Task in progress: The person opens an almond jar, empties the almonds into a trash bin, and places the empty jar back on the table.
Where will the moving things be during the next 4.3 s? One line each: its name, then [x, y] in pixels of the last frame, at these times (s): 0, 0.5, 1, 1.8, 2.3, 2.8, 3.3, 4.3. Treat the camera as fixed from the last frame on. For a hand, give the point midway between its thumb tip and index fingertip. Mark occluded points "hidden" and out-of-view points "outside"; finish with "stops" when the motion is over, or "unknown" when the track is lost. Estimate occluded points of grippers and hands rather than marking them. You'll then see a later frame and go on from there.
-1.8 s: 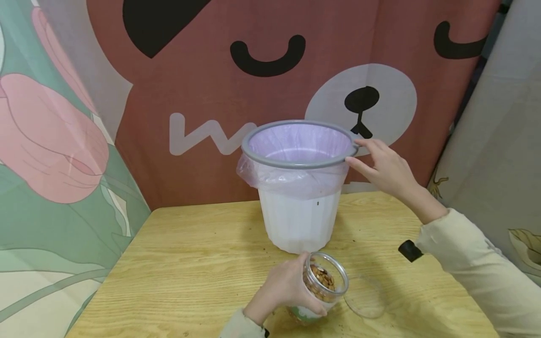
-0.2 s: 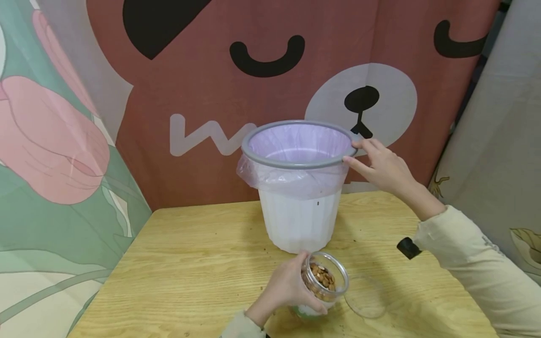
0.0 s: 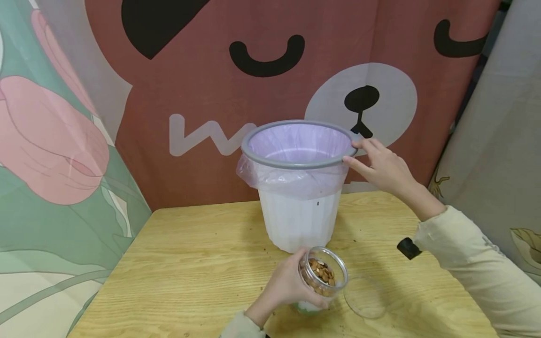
clear plastic almond jar: [318, 280] [318, 274] [312, 266] [310, 257] [307, 249] [304, 241] [303, 234] [300, 220]
left hand: [326, 279] [328, 270] [319, 261] [317, 253] [314, 247] [311, 239] [310, 231] [307, 219]

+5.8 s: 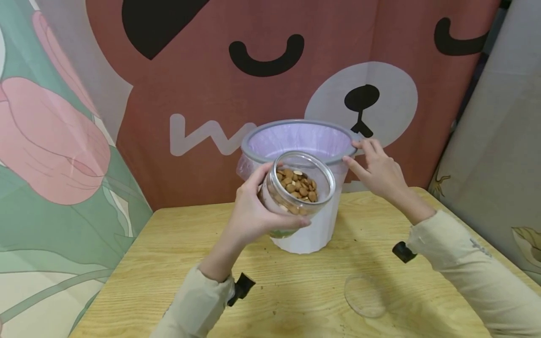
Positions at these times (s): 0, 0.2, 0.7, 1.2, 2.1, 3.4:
clear plastic almond jar: [296, 192] [291, 182] [283, 168] [273, 152] [262, 132] [253, 126]
left hand: [300, 193] [295, 184] [287, 169] [278, 150] [269, 129] [262, 126]

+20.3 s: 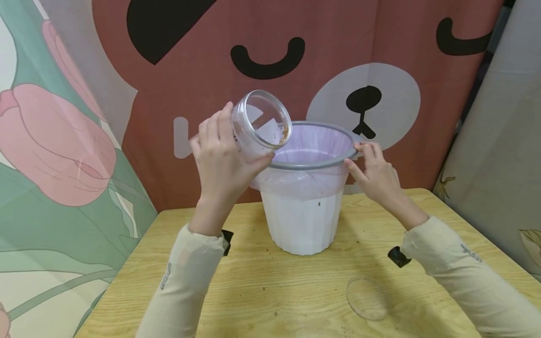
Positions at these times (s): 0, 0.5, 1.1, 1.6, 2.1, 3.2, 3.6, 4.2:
clear plastic almond jar: [255, 129] [256, 142] [260, 160] [267, 179] [277, 200] [292, 238] [297, 247] [303, 252]
left hand: [255, 128] [255, 142] [262, 161] [267, 180] [276, 200] [292, 237] [298, 245] [305, 254]

